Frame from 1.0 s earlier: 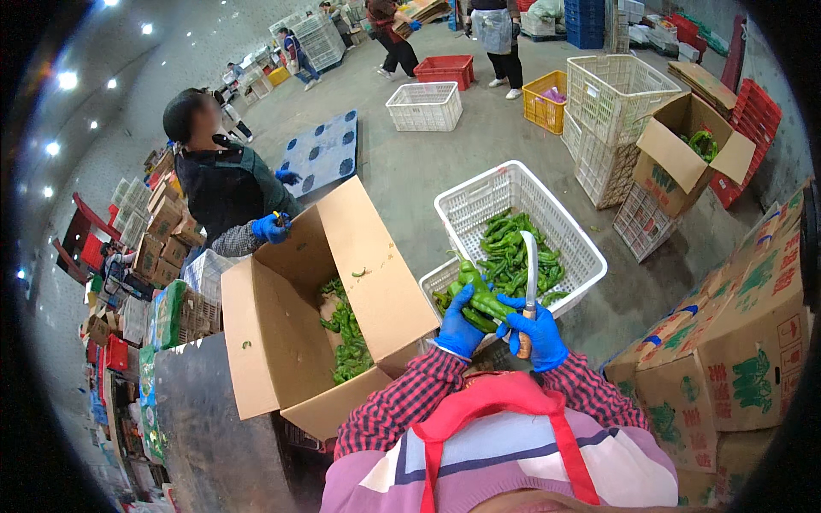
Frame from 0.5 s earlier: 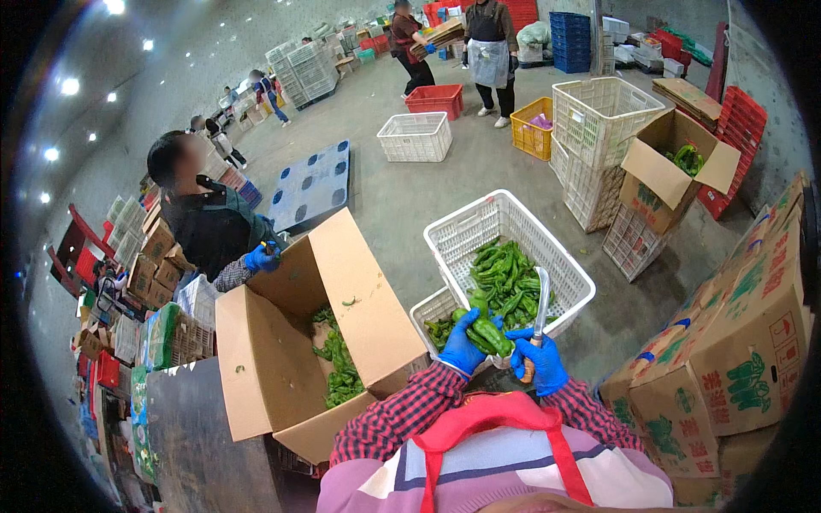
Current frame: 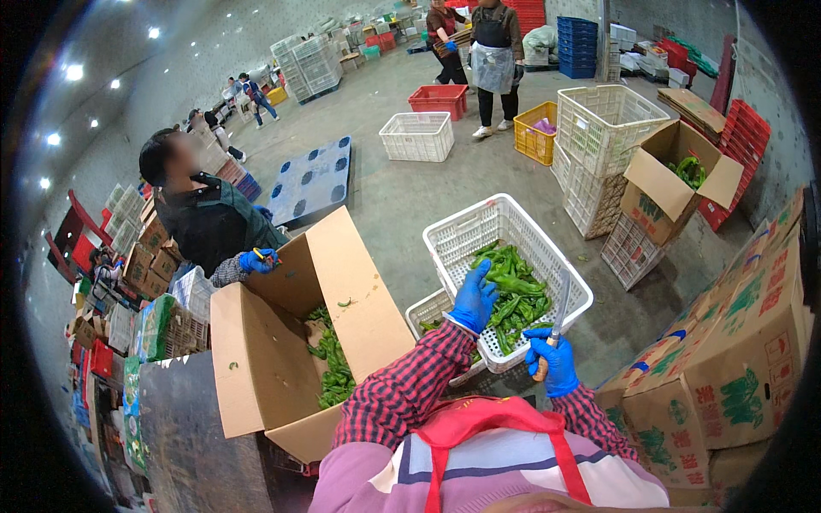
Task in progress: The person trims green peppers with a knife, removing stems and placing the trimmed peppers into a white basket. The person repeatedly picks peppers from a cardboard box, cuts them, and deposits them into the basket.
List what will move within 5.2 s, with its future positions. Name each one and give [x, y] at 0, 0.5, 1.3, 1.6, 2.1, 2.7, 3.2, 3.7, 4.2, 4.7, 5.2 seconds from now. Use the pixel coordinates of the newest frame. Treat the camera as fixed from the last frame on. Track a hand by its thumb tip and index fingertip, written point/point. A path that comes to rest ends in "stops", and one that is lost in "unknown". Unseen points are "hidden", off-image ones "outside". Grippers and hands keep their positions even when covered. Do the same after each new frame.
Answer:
curved knife with wooden handle: [555, 331] [519, 323] [217, 437] [219, 479] [226, 510] [230, 510] [222, 509] outside stops
left hand: [482, 267]/[489, 264] [470, 314]/[479, 306] [232, 434]/[236, 424] [230, 477]/[232, 484] [238, 512]/outside outside [229, 511]/outside [215, 489]/[198, 491] [223, 493]/[207, 497] outside [217, 432]/[215, 437]
right hand: [534, 341]/[529, 335] [503, 349]/[503, 328] [409, 354]/[405, 314] [415, 356]/[406, 323] [417, 374]/[409, 347] [434, 378]/[429, 352] [436, 378]/[432, 351] [431, 378]/[427, 351] [433, 376]/[429, 349] [422, 364]/[416, 346] [389, 368]/[398, 366]

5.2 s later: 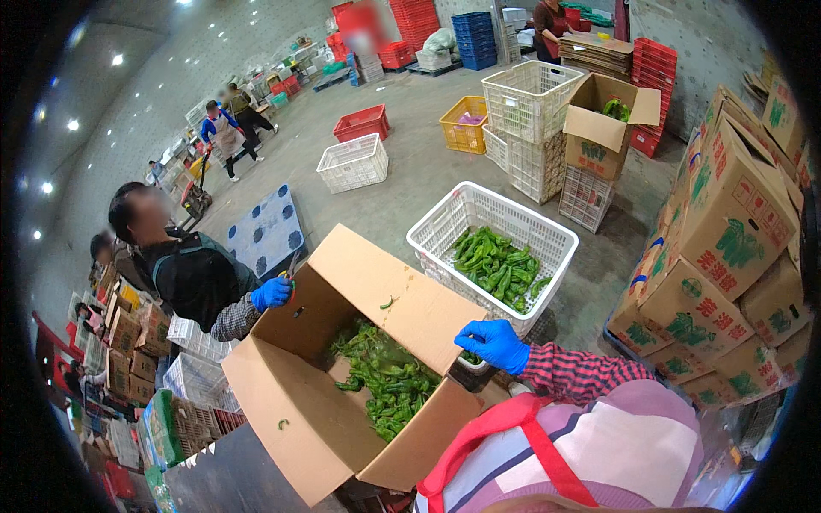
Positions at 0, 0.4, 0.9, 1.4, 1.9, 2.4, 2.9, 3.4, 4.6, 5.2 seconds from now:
left hand: [283, 510]/outside [276, 495]/[273, 502] [273, 490]/[265, 498] [262, 512]/outside [428, 344]/[388, 344] [432, 364]/[374, 353] [433, 372]/[374, 362] [491, 249]/[468, 229] [551, 244]/[545, 256] [575, 267]/[577, 270]
right hand: [456, 342]/[460, 340] [460, 335]/[457, 332] [469, 331]/[460, 320] [498, 328]/[486, 318] [588, 239]/[583, 224] [593, 216]/[589, 203] [556, 165]/[548, 153] [548, 148]/[543, 136] [464, 209]/[445, 209] [466, 214]/[452, 215]

